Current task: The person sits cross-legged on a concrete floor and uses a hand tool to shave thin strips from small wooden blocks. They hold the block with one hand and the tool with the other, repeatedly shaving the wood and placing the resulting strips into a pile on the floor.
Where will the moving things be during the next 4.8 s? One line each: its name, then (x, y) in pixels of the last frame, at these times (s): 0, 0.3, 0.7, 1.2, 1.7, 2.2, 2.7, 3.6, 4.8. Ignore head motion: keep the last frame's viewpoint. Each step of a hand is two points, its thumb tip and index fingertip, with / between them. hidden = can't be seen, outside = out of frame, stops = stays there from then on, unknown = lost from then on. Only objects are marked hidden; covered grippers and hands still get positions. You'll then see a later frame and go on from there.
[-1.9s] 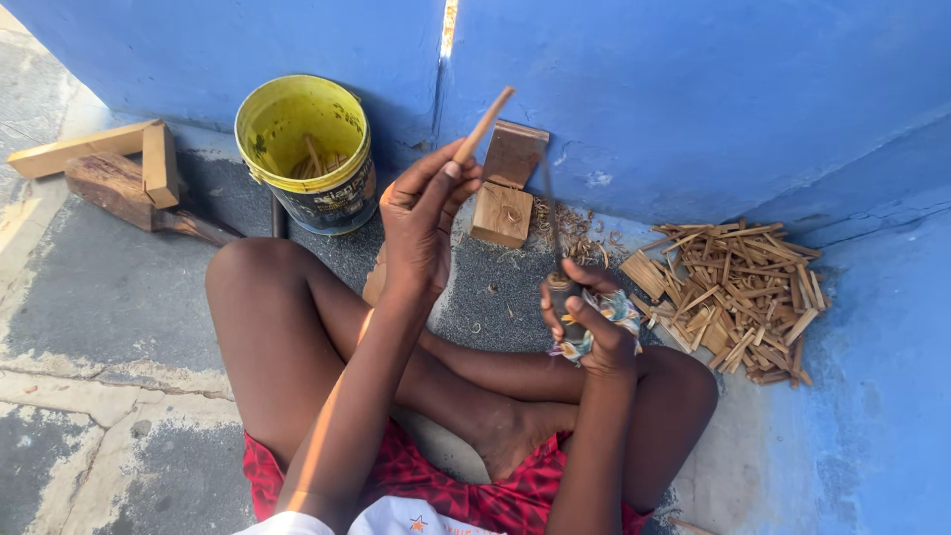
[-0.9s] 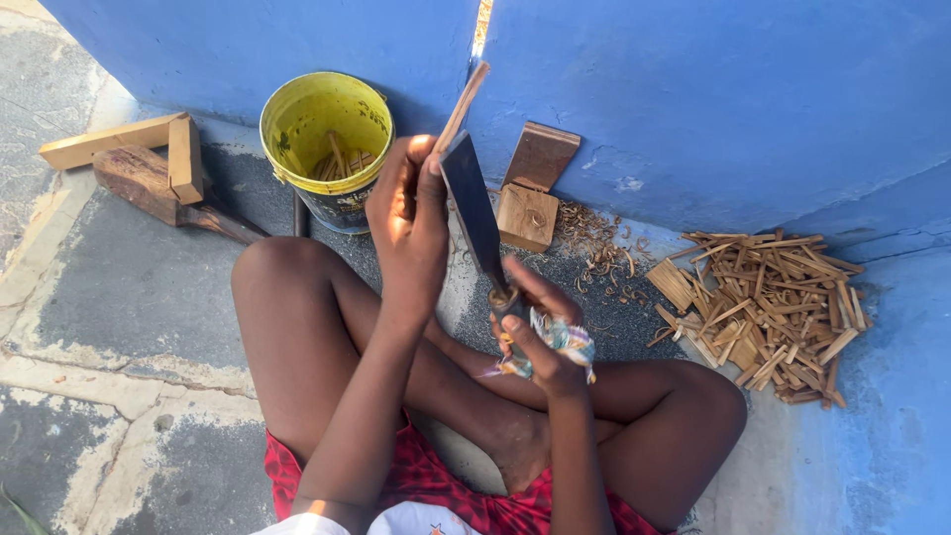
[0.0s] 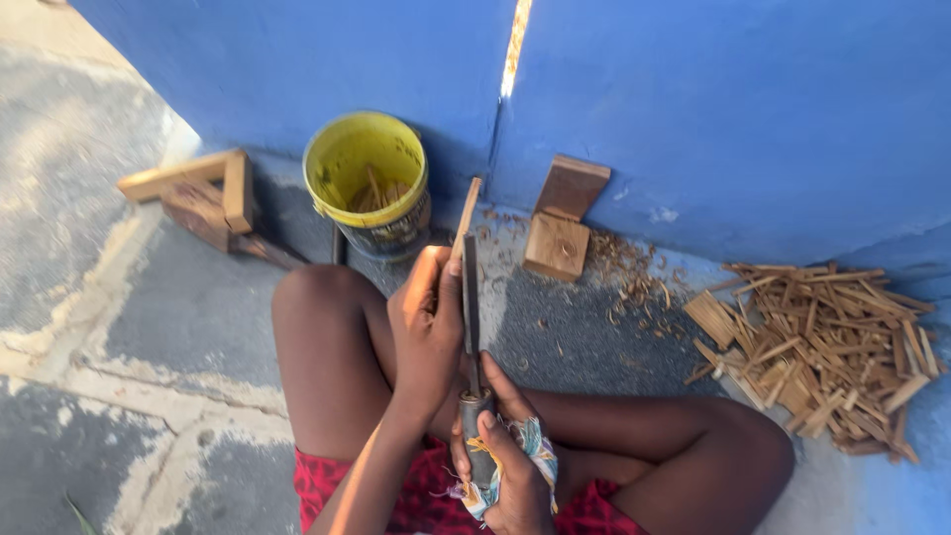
flat steel chisel: (474, 364) (727, 400) (709, 476) (628, 422) (575, 390) (530, 379) (532, 410) (519, 401) (597, 394)
thin shaved wooden stick: (465, 223) (556, 365) (566, 284) (462, 250) (561, 272) (501, 271) (504, 276) (525, 281) hidden
left hand: (452, 265)/(460, 267) (529, 372)/(537, 375) (540, 307)/(550, 338) (436, 285)/(462, 312) (544, 306)/(550, 326) (497, 315)/(515, 328) (491, 312)/(501, 333) (507, 337)/(520, 347) (364, 165)/(363, 182)
right hand: (481, 416)/(484, 354) (736, 413)/(697, 403) (693, 469)/(698, 448) (614, 443)/(630, 406) (579, 435)/(591, 390) (536, 439)/(541, 385) (535, 464)/(544, 415) (517, 459)/(527, 411) (588, 438)/(607, 407)

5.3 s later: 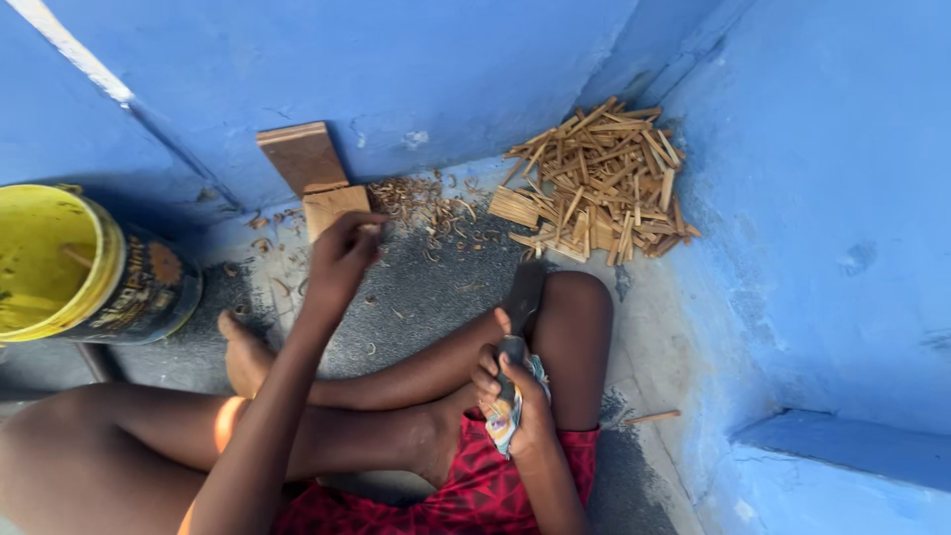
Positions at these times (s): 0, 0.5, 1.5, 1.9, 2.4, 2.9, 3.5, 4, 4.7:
flat steel chisel: (516, 330) (481, 317) (465, 327) (483, 335) (455, 339) (457, 336) (391, 307) (363, 292) (359, 266)
thin rough wooden stick: hidden (551, 135) (554, 139) (346, 225) (324, 221) (323, 218) (321, 222) (320, 222) hidden
left hand: (370, 236)/(381, 221) (521, 165)/(537, 137) (542, 139)/(535, 132) (343, 234)/(333, 232) (325, 240)/(311, 236) (328, 242)/(315, 228) (331, 244)/(296, 221) (358, 289)/(347, 244) (355, 277)/(340, 212)
right hand: (504, 358)/(498, 309) (460, 360)/(459, 329) (439, 361)/(435, 354) (471, 366)/(465, 338) (439, 380)/(450, 336) (436, 383)/(454, 335) (401, 345)/(393, 307) (370, 312)/(367, 287) (364, 286)/(360, 264)

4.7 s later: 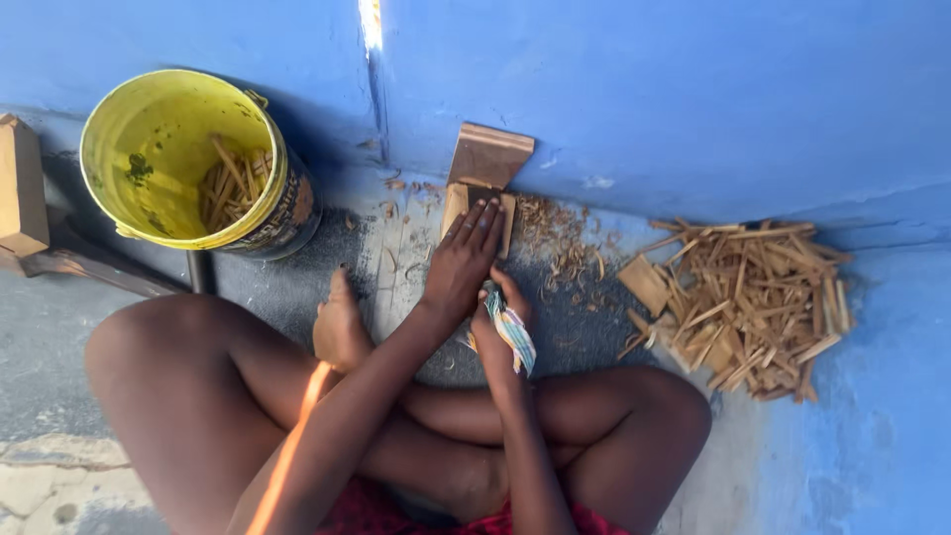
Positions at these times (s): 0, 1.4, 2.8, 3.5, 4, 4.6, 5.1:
flat steel chisel: (487, 260) (489, 258) (501, 285) (483, 281) (481, 270) (484, 257) (494, 249)
left hand: (476, 267)/(497, 201) (482, 272)/(500, 202) (470, 216)/(471, 201) (469, 221)/(445, 191) (466, 218)/(446, 188) (475, 281)/(498, 225) (489, 268)/(510, 214)
right hand: (483, 282)/(490, 259) (489, 278)/(496, 257) (499, 312)/(506, 280) (485, 306)/(486, 277) (480, 297)/(484, 271) (479, 292)/(484, 272) (493, 282)/(501, 258)

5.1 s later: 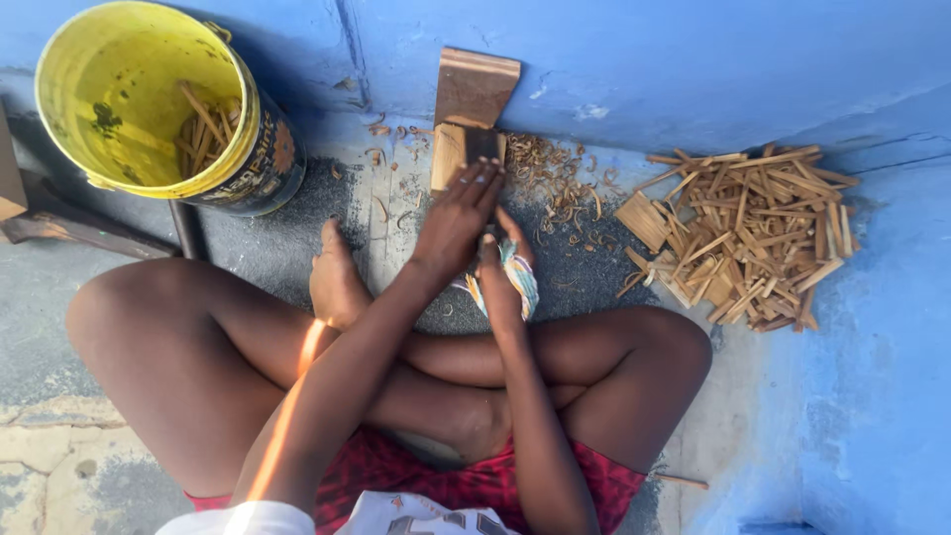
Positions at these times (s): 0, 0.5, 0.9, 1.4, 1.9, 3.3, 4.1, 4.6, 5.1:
flat steel chisel: (484, 205) (490, 221) (479, 221) (474, 203) (532, 215) (488, 240) (479, 210) (479, 213) (505, 226)
left hand: (480, 225)/(499, 166) (486, 238)/(500, 181) (472, 235)/(484, 178) (469, 230)/(488, 154) (469, 198)/(479, 147) (459, 183)/(433, 132) (470, 227)/(489, 177) (474, 213)/(486, 160) (464, 196)/(465, 164)
right hand: (485, 239)/(493, 214) (491, 253)/(495, 226) (481, 250)/(484, 228) (473, 232)/(478, 210) (532, 248)/(536, 220) (494, 261)/(492, 233) (479, 240)/(484, 219) (490, 233)/(491, 210) (503, 256)/(509, 221)

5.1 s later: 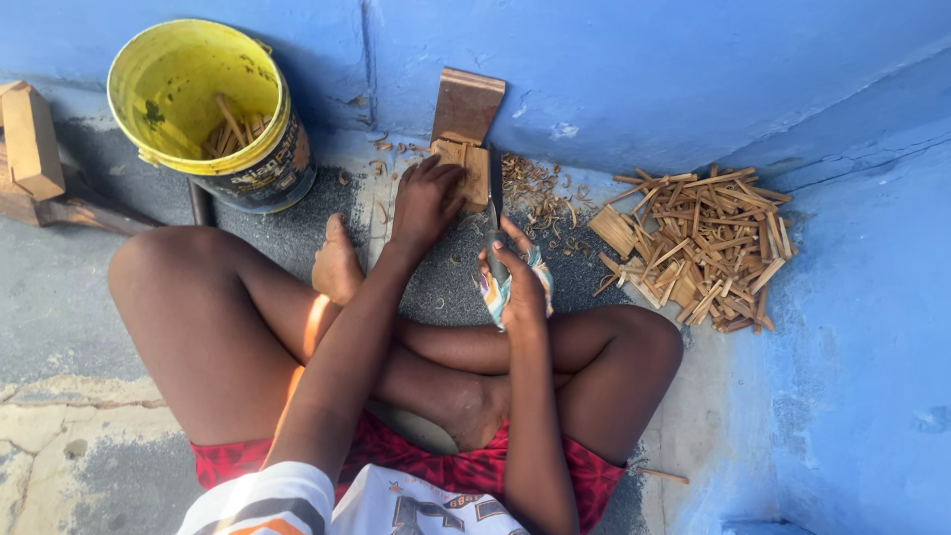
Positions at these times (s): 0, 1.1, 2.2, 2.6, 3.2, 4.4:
flat steel chisel: (496, 221) (479, 237) (473, 207) (477, 206) (482, 204) (490, 236)
left hand: (461, 198)/(462, 171) (461, 185)/(433, 144) (461, 229)/(482, 179) (468, 197)/(482, 177) (468, 183)/(456, 138) (458, 182)/(458, 162)
right hand: (495, 246)/(500, 219) (478, 262)/(484, 234) (467, 233)/(474, 213) (476, 220)/(480, 203) (485, 218)/(491, 196) (491, 249)/(492, 225)

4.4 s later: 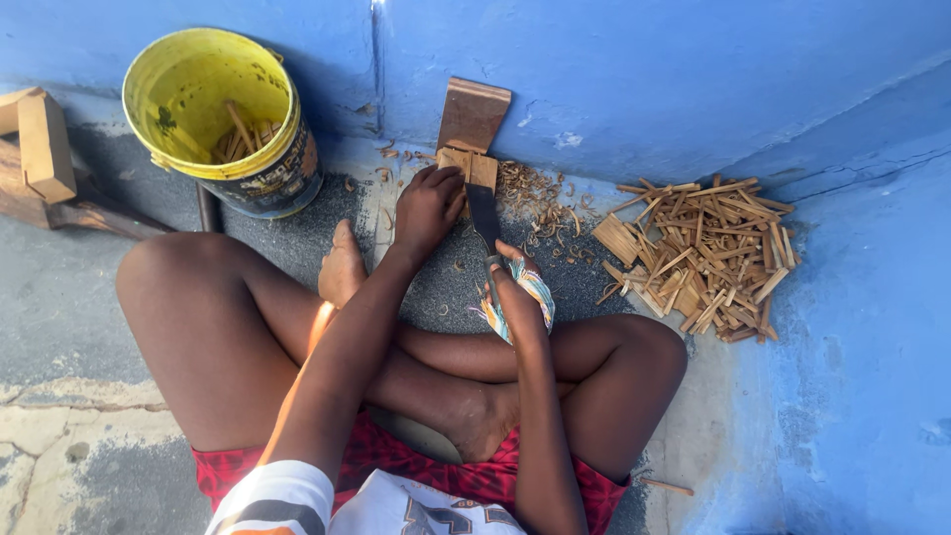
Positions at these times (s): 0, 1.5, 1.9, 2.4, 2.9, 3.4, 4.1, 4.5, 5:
flat steel chisel: (492, 250) (478, 231) (479, 220) (504, 235) (495, 252) (485, 254) (479, 244) (466, 245) (481, 241)
left hand: (461, 197)/(460, 177) (478, 260)/(485, 201) (473, 237)/(489, 192) (465, 203)/(459, 163) (459, 203)/(461, 182) (459, 205)/(459, 183) (457, 202)/(455, 189) (453, 200)/(451, 182) (459, 206)/(458, 195)
right hand: (493, 263)/(494, 239) (481, 257)/(485, 235) (478, 238)/(483, 219) (509, 248)/(510, 223) (500, 270)/(500, 247) (490, 271)/(489, 247) (487, 269)/(487, 244) (475, 261)/(476, 239) (483, 264)/(485, 242)

